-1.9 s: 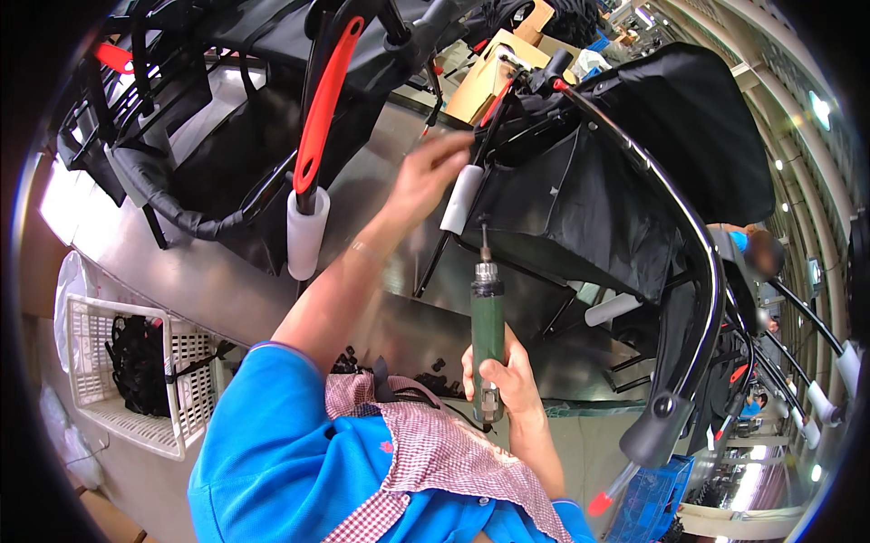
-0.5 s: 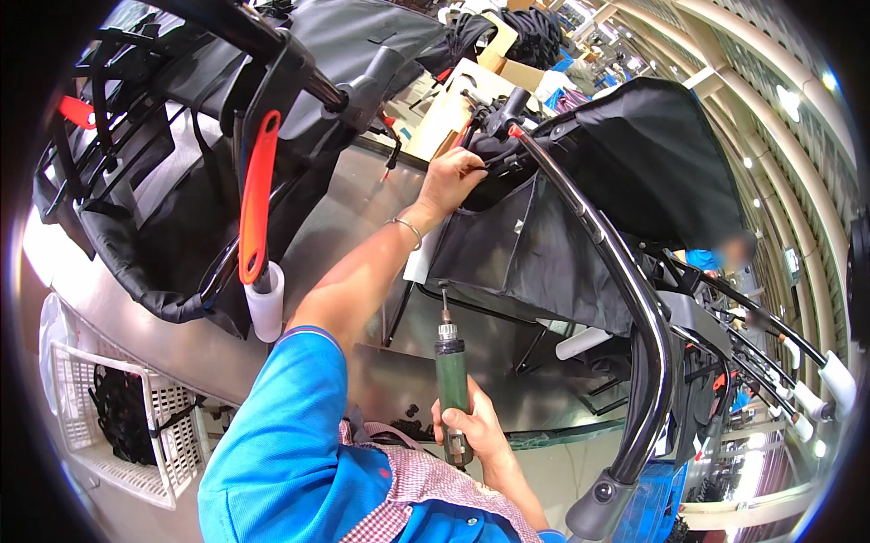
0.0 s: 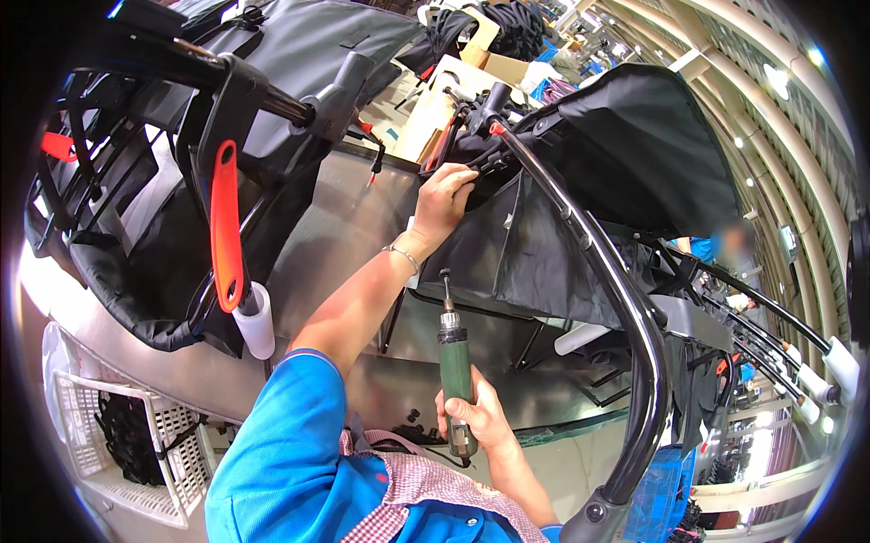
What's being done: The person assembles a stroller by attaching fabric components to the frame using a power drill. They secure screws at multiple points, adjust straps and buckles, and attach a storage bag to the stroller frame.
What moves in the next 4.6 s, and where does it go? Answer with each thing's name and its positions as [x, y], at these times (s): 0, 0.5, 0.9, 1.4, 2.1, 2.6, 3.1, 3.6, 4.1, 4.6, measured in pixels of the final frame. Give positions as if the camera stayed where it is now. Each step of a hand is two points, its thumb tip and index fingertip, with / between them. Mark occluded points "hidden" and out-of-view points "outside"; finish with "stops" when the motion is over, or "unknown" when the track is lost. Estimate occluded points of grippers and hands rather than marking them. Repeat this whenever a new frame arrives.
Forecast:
green power drill: [455, 369] [468, 294] [472, 271] [473, 268] [465, 264] [487, 388] [470, 430] [441, 444] [457, 443] [508, 437]
black stroller seat fabric: [537, 251] [541, 255] [541, 256] [540, 251] [547, 250] [520, 229] [472, 241] stops
small black screw with washer: [446, 273] [473, 196] [480, 182] hidden hidden hidden hidden hidden hidden hidden
small black screw with washer: hidden hidden hidden hidden hidden hidden hidden [343, 385] [407, 378] [504, 365]
left hand: [473, 184]/[473, 177] [483, 184]/[477, 162] [472, 186]/[473, 162] [476, 178]/[481, 164] [481, 180]/[479, 174] [459, 154]/[454, 151] [305, 395]/[308, 391] [340, 382]/[341, 388] [402, 366]/[404, 373] [581, 325]/[583, 300]
right hand: [448, 403]/[445, 376] [456, 315]/[455, 309] [461, 279]/[453, 299] [458, 271]/[454, 293] [467, 260]/[442, 297] [479, 418]/[469, 385] [472, 455]/[455, 429] [441, 485]/[434, 428] [457, 486]/[446, 430] [496, 473]/[498, 427]

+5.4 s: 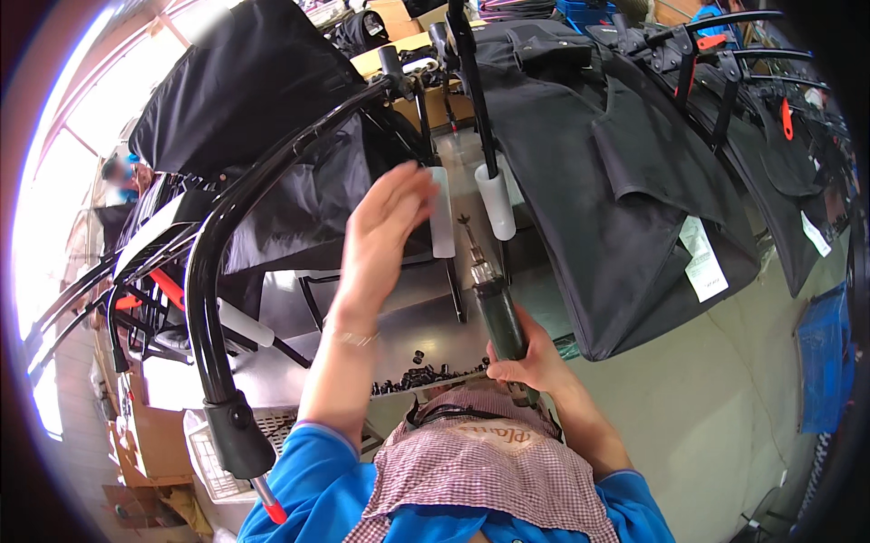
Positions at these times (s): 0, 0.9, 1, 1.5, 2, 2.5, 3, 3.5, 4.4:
green power drill: [500, 323] [495, 319] [503, 329] [534, 338] [507, 337] [507, 338] [522, 334] [438, 242] [419, 202]
black stroller seat fabric: [306, 204] [306, 204] [306, 204] [307, 214] [274, 202] [277, 195] [272, 195] [269, 201] [278, 189]
small black screw with washer: [464, 220] [474, 208] [484, 217] [515, 229] [479, 239] [475, 239] [493, 234] [389, 148] hidden
left hand: [411, 192]/[412, 168] [404, 232]/[414, 198] [421, 165]/[394, 135] [383, 120]/[357, 129] [360, 121]/[347, 131] [377, 125]/[368, 127] [393, 116]/[384, 116] [369, 136]/[363, 134] [375, 125]/[374, 119]
right hand: [485, 376]/[490, 305] [474, 372]/[485, 307] [481, 385]/[491, 314] [514, 383]/[525, 328] [487, 387]/[495, 330] [488, 384]/[498, 332] [505, 374]/[512, 329] [419, 291]/[431, 229] [389, 218]/[407, 199]

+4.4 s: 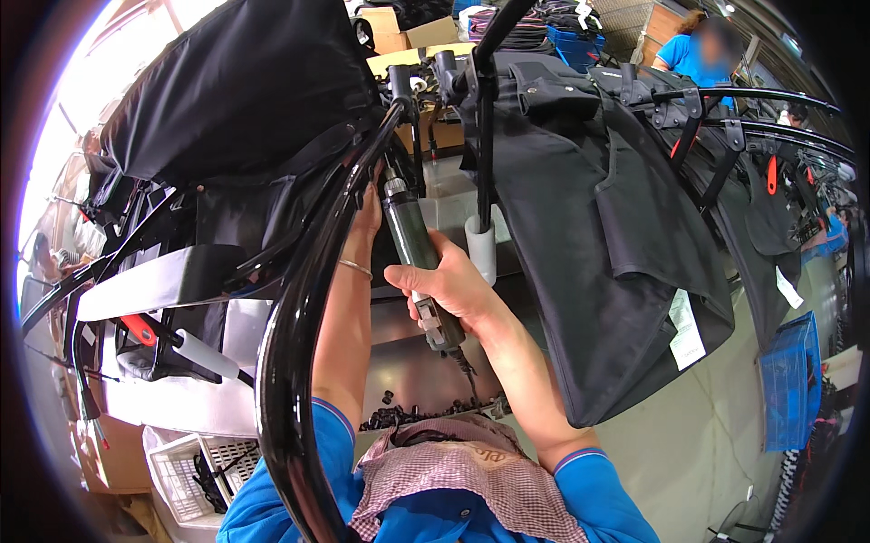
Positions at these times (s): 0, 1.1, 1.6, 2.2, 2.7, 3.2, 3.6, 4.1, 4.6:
green power drill: [417, 255] [414, 325] [431, 396] [448, 407] [459, 411] [484, 382] [488, 387] [480, 389] [493, 387]
black stroller seat fabric: [258, 217] [280, 251] [280, 251] [280, 251] [280, 251] [280, 251] [272, 246] [272, 251] [287, 251]
small black screw with washer: hidden hidden hidden [387, 338] [399, 332] [453, 294] [461, 303] [444, 305] [465, 308]
left hand: [369, 153]/[369, 147] [362, 243]/[362, 230] [350, 422]/[352, 415] [382, 343]/[383, 331] [391, 339]/[393, 328] [404, 215]/[381, 195] [351, 194]/[350, 196] [372, 182]/[371, 186] [357, 174]/[348, 175]
right hand: [388, 275]/[401, 245] [409, 336]/[406, 328] [434, 427]/[421, 386] [447, 456]/[438, 401] [468, 444]/[445, 408] [471, 418]/[472, 381] [474, 417]/[479, 388] [466, 421]/[468, 385] [479, 416]/[484, 387]

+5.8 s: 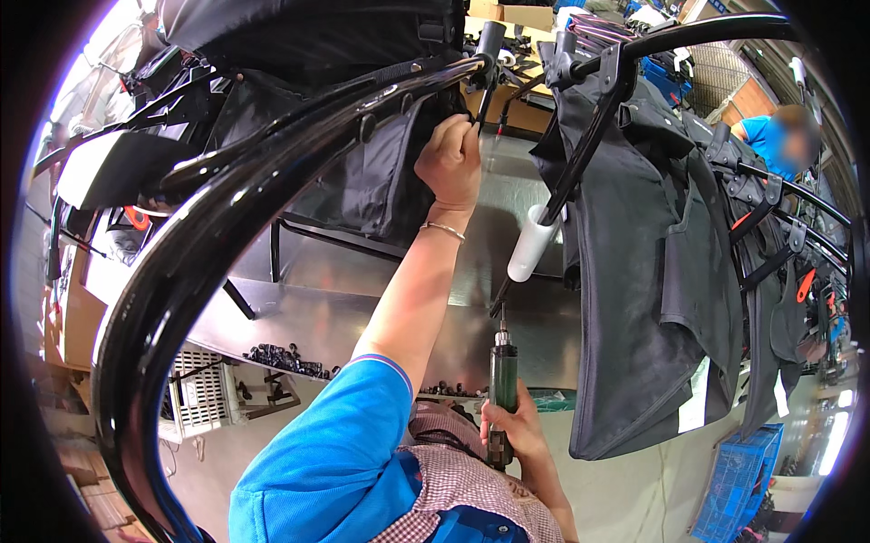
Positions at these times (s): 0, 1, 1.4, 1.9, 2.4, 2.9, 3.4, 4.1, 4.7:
green power drill: [503, 390] [457, 227] [458, 221] [449, 231] [444, 224] [464, 225] [457, 219] [457, 237] [392, 322]
black stroller seat fabric: [353, 183] [288, 147] [287, 146] [284, 143] [292, 135] [289, 145] [289, 147] [299, 158] [341, 159]
small black screw with washer: [502, 301] [451, 132] hidden hidden hidden hidden hidden hidden hidden
left hand: [470, 126]/[464, 127] [426, 131]/[421, 120] [436, 125]/[441, 120] [438, 128]/[437, 126] [436, 139]/[432, 135] [439, 138]/[434, 129] [437, 131]/[435, 128] [436, 156]/[442, 145] [206, 248]/[195, 231]
right hand: [482, 409]/[492, 392] [423, 261]/[449, 216] [421, 250]/[448, 215] [452, 210]/[435, 230] [446, 197]/[428, 221] [432, 251]/[449, 220] [422, 241]/[444, 219] [466, 208]/[451, 226] [397, 344]/[400, 311]

